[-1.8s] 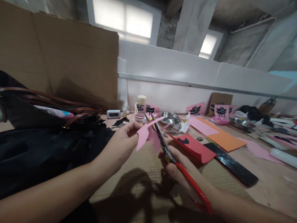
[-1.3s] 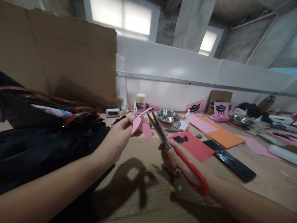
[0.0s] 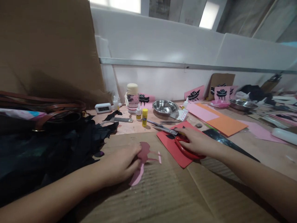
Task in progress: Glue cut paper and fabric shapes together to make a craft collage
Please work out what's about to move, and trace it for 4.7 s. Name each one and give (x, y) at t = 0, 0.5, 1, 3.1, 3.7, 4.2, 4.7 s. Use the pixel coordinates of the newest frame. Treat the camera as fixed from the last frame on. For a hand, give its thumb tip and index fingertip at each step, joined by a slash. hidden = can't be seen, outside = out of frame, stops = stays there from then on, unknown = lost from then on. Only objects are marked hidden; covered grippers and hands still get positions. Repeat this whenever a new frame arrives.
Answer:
scissors with red and yellow handles: (177, 135) (175, 134) (175, 134) (175, 134) (176, 136) (182, 138) (188, 140)
wavy pink paper cutout: (142, 161) (153, 208) (155, 209) hidden (143, 157) (141, 153) (140, 147)
thin pink paper strip: (160, 157) (159, 156) (160, 157) (167, 122) (166, 123) (166, 123) hidden
left hand: (141, 160)/(139, 164) (155, 215)/(151, 217) (156, 209)/(150, 210) (151, 192)/(159, 197) (145, 150)/(141, 162) (142, 146)/(135, 157) (142, 141)/(132, 153)
right hand: (178, 140)/(172, 134) (160, 160)/(159, 153) (161, 159)/(157, 154) (164, 119)/(164, 116) (188, 144)/(181, 134) (194, 152)/(181, 133) (170, 150)/(170, 141)

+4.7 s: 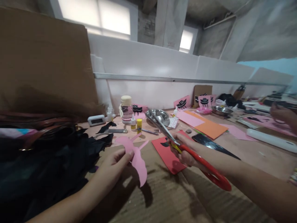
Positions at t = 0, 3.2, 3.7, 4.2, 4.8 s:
scissors with red and yellow handles: (177, 144) hidden (159, 170) stops
wavy pink paper cutout: (136, 156) (127, 152) stops
left hand: (138, 150)/(129, 164) (127, 151)/(112, 166) (127, 151)/(115, 167) (129, 151)/(123, 163) (128, 151)/(120, 164)

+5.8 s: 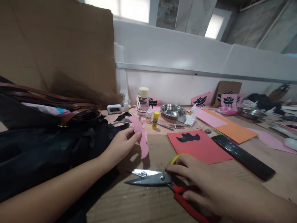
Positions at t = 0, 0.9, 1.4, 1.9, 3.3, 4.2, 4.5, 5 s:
scissors with red and yellow handles: (179, 163) (170, 179) stops
wavy pink paper cutout: (141, 134) (149, 148) (150, 150) stops
thin pink paper strip: hidden (169, 134) (177, 126) (174, 126) stops
slim purple pen: (165, 126) (165, 126) (165, 126) (165, 126) hidden (178, 122) (175, 122) (174, 123)
left hand: (143, 133)/(138, 140) (149, 144)/(142, 154) (150, 146)/(141, 155) (151, 146)/(142, 156) stops

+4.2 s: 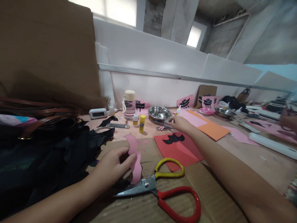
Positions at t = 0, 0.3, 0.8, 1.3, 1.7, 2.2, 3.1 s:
left hand: (136, 154)/(126, 163) (137, 153)/(128, 162) (137, 154)/(126, 162) (137, 154)/(127, 163) (137, 154)/(125, 163) (137, 155)/(126, 163) (133, 144)/(128, 159)
right hand: (167, 125)/(168, 122) (165, 128)/(166, 124) (166, 132)/(166, 129) stops

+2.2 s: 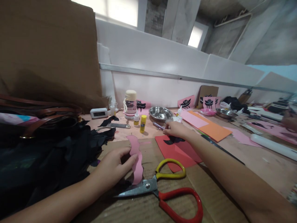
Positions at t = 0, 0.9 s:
left hand: (138, 155)/(126, 164) (134, 145)/(129, 160)

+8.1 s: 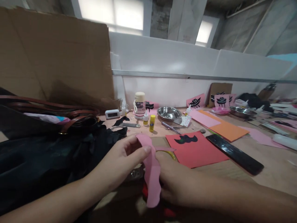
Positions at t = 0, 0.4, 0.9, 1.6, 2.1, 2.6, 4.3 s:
scissors with red and yellow handles: (145, 176) (140, 181) stops
wavy pink paper cutout: (151, 168) (148, 164) (151, 173) (148, 165) (150, 179) stops
thin pink paper strip: (165, 149) (158, 153) (160, 158) (167, 148) (183, 127) (176, 127) (172, 129)
left hand: (156, 149)/(155, 148) (154, 153)/(152, 156) (153, 161)/(155, 162) (151, 153)/(149, 155) (153, 160)/(152, 162) (152, 160)/(152, 164) (155, 160)/(153, 164)
right hand: (148, 188)/(143, 184) (163, 166)/(162, 161) (164, 163)/(169, 169) (170, 151)/(177, 155) (180, 125)/(180, 124) (176, 129)/(177, 128) unknown

